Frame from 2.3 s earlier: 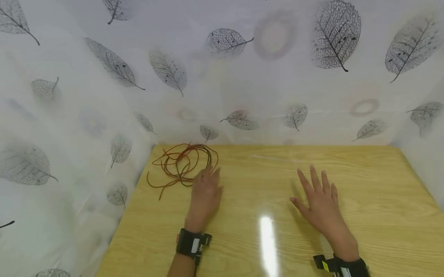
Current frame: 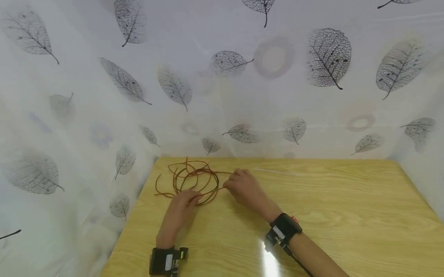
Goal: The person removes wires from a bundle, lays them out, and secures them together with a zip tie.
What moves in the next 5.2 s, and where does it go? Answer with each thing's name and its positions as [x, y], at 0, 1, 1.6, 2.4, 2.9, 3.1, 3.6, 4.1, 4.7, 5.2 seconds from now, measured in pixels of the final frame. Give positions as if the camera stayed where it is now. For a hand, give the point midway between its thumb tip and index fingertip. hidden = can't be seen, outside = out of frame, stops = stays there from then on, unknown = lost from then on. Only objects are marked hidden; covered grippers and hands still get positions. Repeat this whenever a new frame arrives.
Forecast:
long red wire: [212, 192] [234, 186] [273, 209] [293, 220] [290, 226] [269, 223] stops
left hand: [201, 198] [178, 195] [197, 210] [207, 223] [208, 219] [207, 210] [197, 193] [194, 191] [200, 188] [195, 192]
right hand: [225, 189] [279, 183] [330, 202] [357, 218] [355, 217] [351, 212] [333, 206] [288, 206] [211, 188] [212, 184]

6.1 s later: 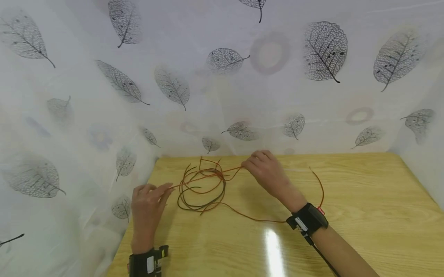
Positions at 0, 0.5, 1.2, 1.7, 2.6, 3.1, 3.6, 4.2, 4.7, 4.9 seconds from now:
long red wire: [273, 221] [273, 221] [273, 221] [273, 221] [273, 221] [298, 236] [284, 246] stops
long red wire: [208, 176] [200, 173] [196, 170] [244, 183] [272, 197] [277, 221] [271, 210] stops
short red wire: hidden hidden hidden hidden [234, 176] [234, 176] [234, 176] [234, 176] [231, 181] [228, 189]
left hand: [171, 188] [153, 190] [131, 188] [184, 200] [207, 216] [203, 220] [206, 219] [208, 198] [214, 193] [217, 189]
right hand: [244, 166] [245, 160] [253, 156] [301, 179] [322, 202] [348, 226] [314, 204] [254, 177] [249, 181] [241, 187]

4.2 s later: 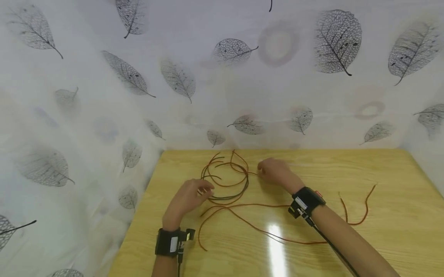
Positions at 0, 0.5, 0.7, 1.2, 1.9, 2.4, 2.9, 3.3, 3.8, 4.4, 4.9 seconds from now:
short red wire: [237, 170] [236, 175] [234, 183] [248, 183] [277, 220] [281, 224] stops
long red wire: hidden hidden hidden hidden [233, 186] [233, 186] [233, 186] [230, 188] [226, 179] [232, 171] [259, 180]
left hand: [213, 192] [219, 187] [222, 183] [220, 190] [247, 213] [232, 193] [227, 189] [226, 189] [215, 182] [202, 176] [209, 183]
right hand: [259, 172] [255, 176] [246, 181] [271, 182] [309, 215] [293, 203] [242, 185] [236, 187] [239, 180] [261, 171] [304, 180]

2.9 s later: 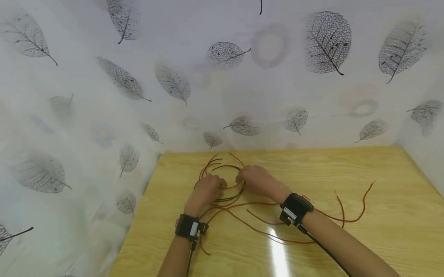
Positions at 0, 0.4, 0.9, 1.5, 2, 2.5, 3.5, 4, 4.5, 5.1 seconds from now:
long red wire: [230, 187] [227, 189] [223, 181] [228, 172] [251, 180] [283, 203] [287, 197] stops
black wire: hidden hidden hidden hidden hidden hidden hidden [232, 197] [228, 195] [219, 171]
left hand: [224, 190] [224, 191] [212, 184] [199, 178] [206, 185] [222, 208] [231, 213] [229, 199] [224, 198] [197, 182]
right hand: [239, 186] [233, 188] [236, 181] [257, 171] [300, 179] [344, 204] [321, 202] [242, 190] [240, 186] [242, 165]

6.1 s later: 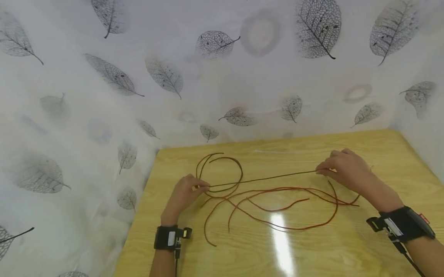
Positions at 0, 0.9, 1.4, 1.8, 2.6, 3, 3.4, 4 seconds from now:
black wire: [262, 179] [280, 191] [285, 186] stops
black wire: [222, 190] [222, 190] [222, 190] [222, 190] [220, 179] [215, 171] [218, 167] [244, 165]
left hand: [208, 189] [222, 201] [224, 200] [220, 190] [213, 182] [199, 182] [189, 181] [193, 183]
right hand: [319, 175] [336, 194] [329, 194] [291, 181] [230, 178] [234, 163] [248, 156] [300, 152]

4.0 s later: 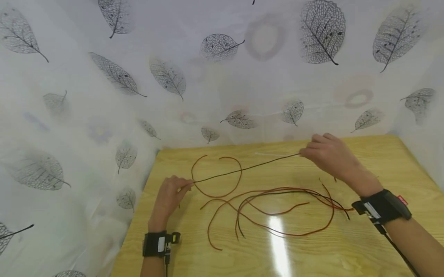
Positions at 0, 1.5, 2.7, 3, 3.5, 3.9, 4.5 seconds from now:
black wire: [246, 168] [283, 187] stops
long red wire: [219, 197] [219, 197] [221, 196] [217, 193] [217, 185] [241, 175] [270, 184]
left hand: [193, 186] [223, 207] [212, 197] [211, 193] [203, 189] [201, 187] [215, 190]
right hand: [302, 156] [334, 196] [240, 185] [226, 191] [233, 185] [281, 171] [327, 186]

